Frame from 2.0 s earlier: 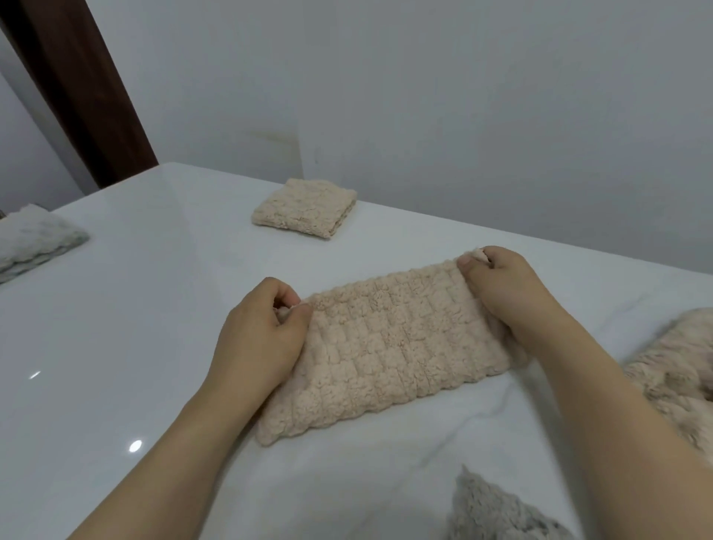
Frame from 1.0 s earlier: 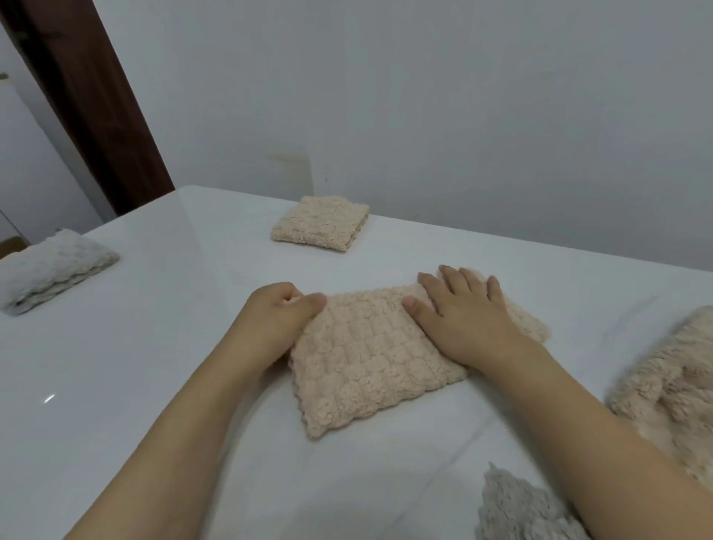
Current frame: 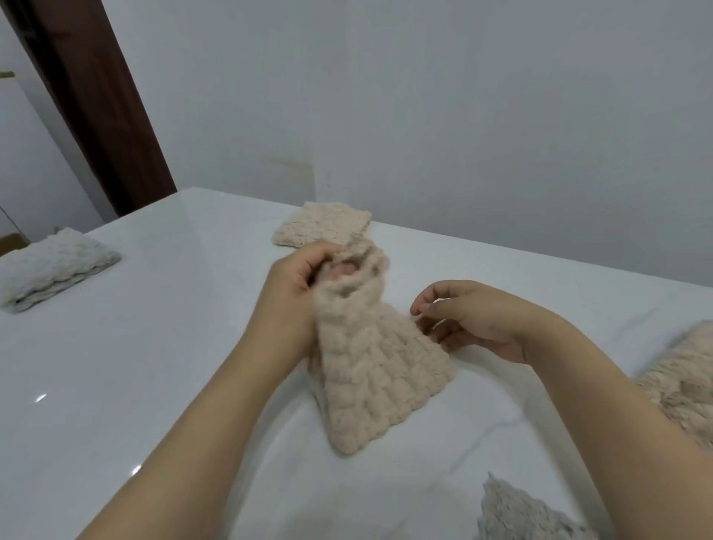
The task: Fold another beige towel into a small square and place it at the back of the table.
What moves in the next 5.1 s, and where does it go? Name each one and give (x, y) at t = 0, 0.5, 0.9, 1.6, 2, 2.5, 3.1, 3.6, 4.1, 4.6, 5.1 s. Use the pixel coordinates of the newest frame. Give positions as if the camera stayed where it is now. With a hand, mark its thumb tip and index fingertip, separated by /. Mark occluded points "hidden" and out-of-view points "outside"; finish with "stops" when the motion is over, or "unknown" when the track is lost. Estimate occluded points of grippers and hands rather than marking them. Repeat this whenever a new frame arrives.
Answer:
beige textured towel: (373, 356) (372, 371) (369, 373) (386, 366) (408, 375) (416, 357) (419, 363) (419, 361) (422, 360) (419, 358) (415, 365)
left hand: (358, 280)/(361, 271) (349, 301)/(343, 318) (351, 302)/(334, 323) (368, 314)/(354, 321) (382, 325)/(376, 328) (379, 313)/(383, 324) (363, 321)/(368, 323) (352, 321)/(368, 326) (378, 319)/(378, 324) (379, 308)/(369, 313) (371, 304)/(368, 308)
right hand: (421, 313)/(414, 320) (403, 309)/(397, 336) (407, 354)/(441, 348) (393, 293)/(418, 318) (407, 288)/(435, 327) (419, 279)/(411, 289) (424, 304)/(418, 299) (416, 303)/(412, 298) (418, 303)/(417, 301) (417, 291)/(416, 282) (404, 296)/(441, 329)

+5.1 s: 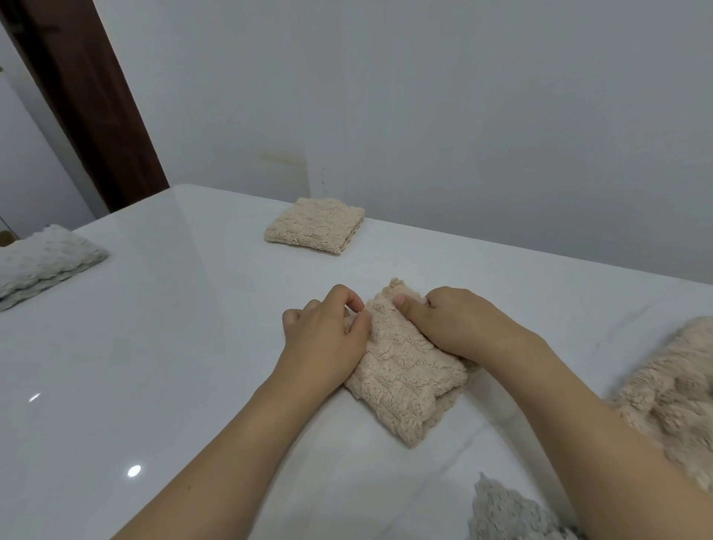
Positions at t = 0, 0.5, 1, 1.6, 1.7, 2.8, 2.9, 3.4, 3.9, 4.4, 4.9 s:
beige textured towel: (407, 363) (403, 343) (402, 324) (412, 311) (411, 312) (410, 313) (410, 313) (480, 293) (558, 281) (549, 278) (548, 279)
left hand: (362, 302)/(360, 306) (368, 305)/(349, 325) (354, 309)/(347, 287) (377, 354)/(395, 332) (371, 354)/(391, 333) (399, 341)/(388, 285) (399, 339)/(385, 283) (440, 308)/(443, 271) (514, 288)/(521, 263) (515, 290)/(517, 265) (508, 293)/(501, 263)
right hand: (396, 293)/(434, 326) (411, 277)/(433, 300) (433, 273)/(455, 285) (443, 268)/(463, 284) (443, 270)/(464, 282) (440, 269)/(458, 287) (442, 269)/(456, 288) (511, 267)/(517, 268) (592, 288)/(612, 268) (568, 285)/(572, 270) (574, 276)/(582, 265)

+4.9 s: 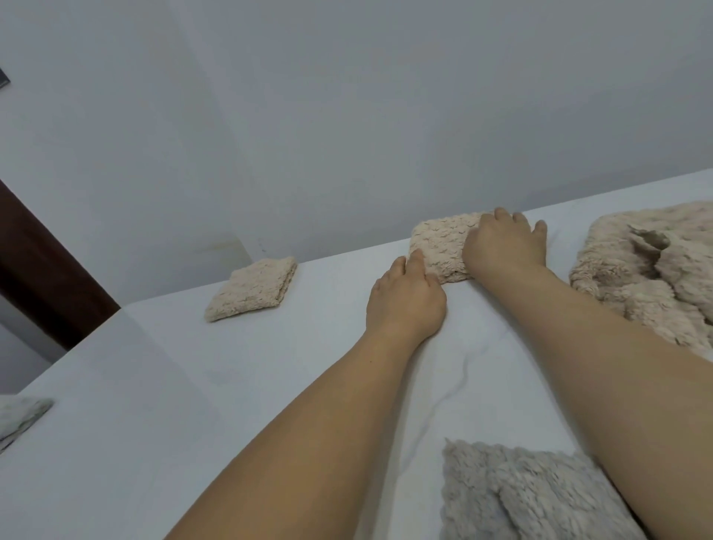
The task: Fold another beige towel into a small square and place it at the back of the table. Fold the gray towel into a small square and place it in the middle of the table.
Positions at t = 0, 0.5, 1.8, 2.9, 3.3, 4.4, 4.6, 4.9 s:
beige textured towel: (455, 246) (452, 248) hidden (454, 261) stops
gray textured towel: (537, 501) (537, 501) (286, 367) outside (407, 534) (405, 523) (404, 525) (392, 525)
left hand: (430, 273)/(417, 251) (377, 372)/(380, 375) unknown
right hand: (483, 235)/(490, 224) (438, 269)/(437, 261) unknown

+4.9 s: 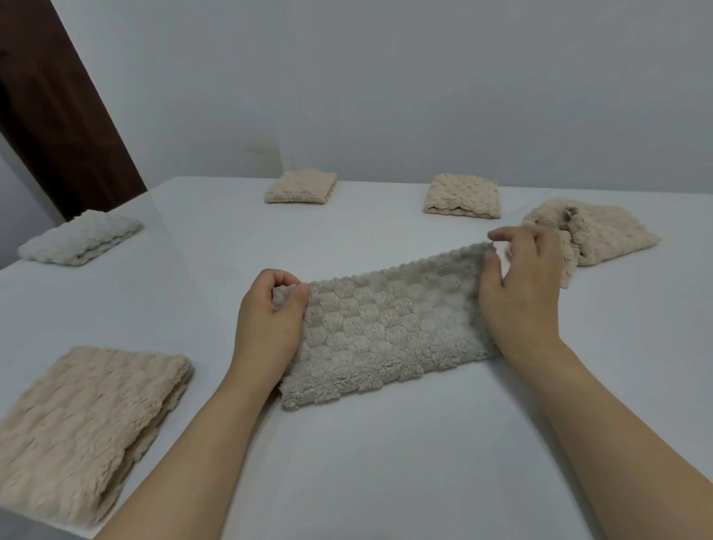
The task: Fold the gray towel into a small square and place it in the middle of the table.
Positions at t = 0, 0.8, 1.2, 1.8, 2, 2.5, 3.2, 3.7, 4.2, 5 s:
gray textured towel: (390, 325) (397, 329) (394, 320) (448, 315) (440, 317) (408, 331) (401, 333) (408, 325) (418, 314) (419, 312)
left hand: (304, 283)/(301, 289) (368, 390)/(379, 340) (296, 339)/(316, 317) (404, 287)/(399, 259) (394, 289)/(386, 277) (365, 286)/(357, 301) (374, 280)/(369, 290) (379, 296)/(370, 297) (392, 288)/(375, 280) (385, 287)/(373, 296)
right hand: (497, 250)/(494, 234) (425, 295)/(422, 273) (451, 287)/(438, 280) (516, 259)/(503, 255) (492, 261)/(482, 257) (450, 279)/(465, 313) (435, 310)/(448, 322) (431, 306)/(440, 303) (449, 281)/(443, 268) (451, 283)/(459, 290)

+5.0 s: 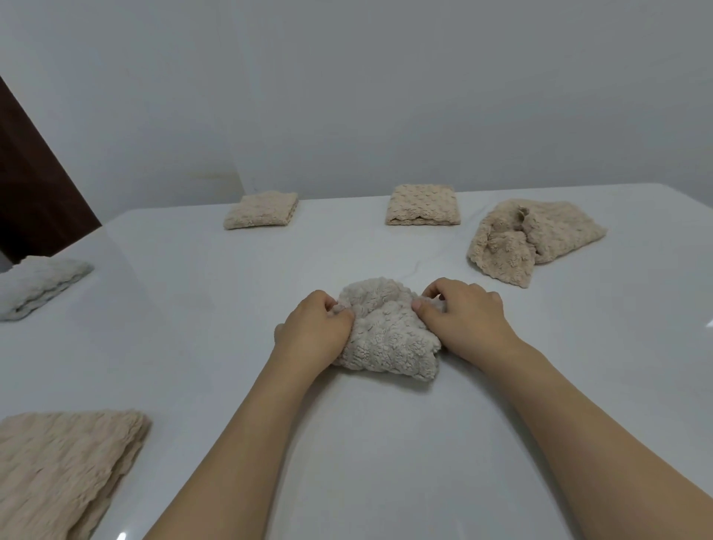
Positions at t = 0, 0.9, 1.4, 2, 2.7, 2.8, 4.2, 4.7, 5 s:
left hand: (350, 307)/(339, 318) (358, 326)/(369, 306) (352, 318)/(339, 291) (362, 303)/(375, 285) (354, 293)/(352, 309) (363, 294)/(362, 310) (345, 291)/(342, 294) (349, 300)/(342, 318) (360, 313)/(353, 329)
right hand: (415, 295)/(425, 300) (412, 296)/(423, 304) (411, 295)/(422, 304) (414, 288)/(418, 297) (424, 281)/(425, 306) (424, 279)/(421, 296) (427, 288)/(429, 309) (408, 298)/(425, 303) (417, 294)/(433, 299)

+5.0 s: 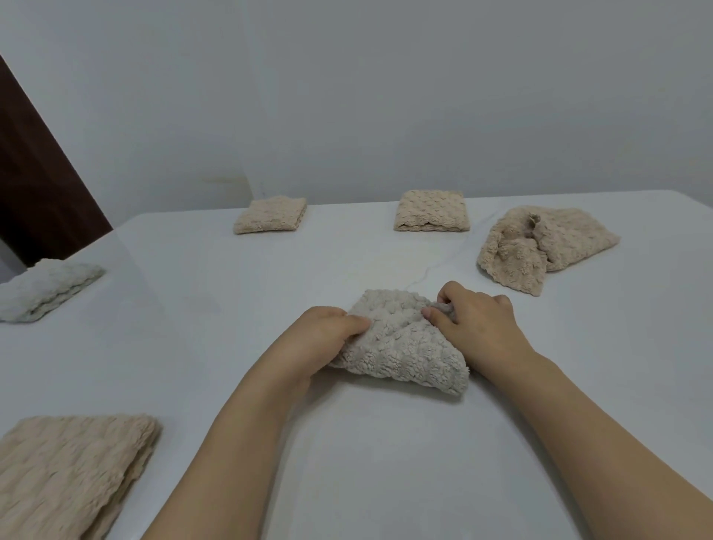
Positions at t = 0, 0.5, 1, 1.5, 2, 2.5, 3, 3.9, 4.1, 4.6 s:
gray textured towel: (401, 341) (390, 336) (394, 324) (390, 322) (392, 324) (393, 330) (408, 323) (419, 306) (420, 304) (416, 299)
left hand: (370, 320)/(363, 335) (341, 308)/(328, 318) (431, 354)/(398, 341) (402, 359)/(387, 333) (417, 332)/(395, 350) (418, 366)/(394, 345) (370, 284)/(366, 291) (380, 261)/(381, 290) (379, 267)/(378, 285) (371, 265)/(368, 279)
right hand: (427, 301)/(443, 306) (429, 296)/(444, 308) (437, 285)/(449, 303) (432, 293)/(450, 309) (435, 289)/(451, 306) (437, 290)/(460, 316) (433, 286)/(452, 286) (458, 274)/(455, 249) (457, 271)/(457, 254) (441, 283)/(467, 236)

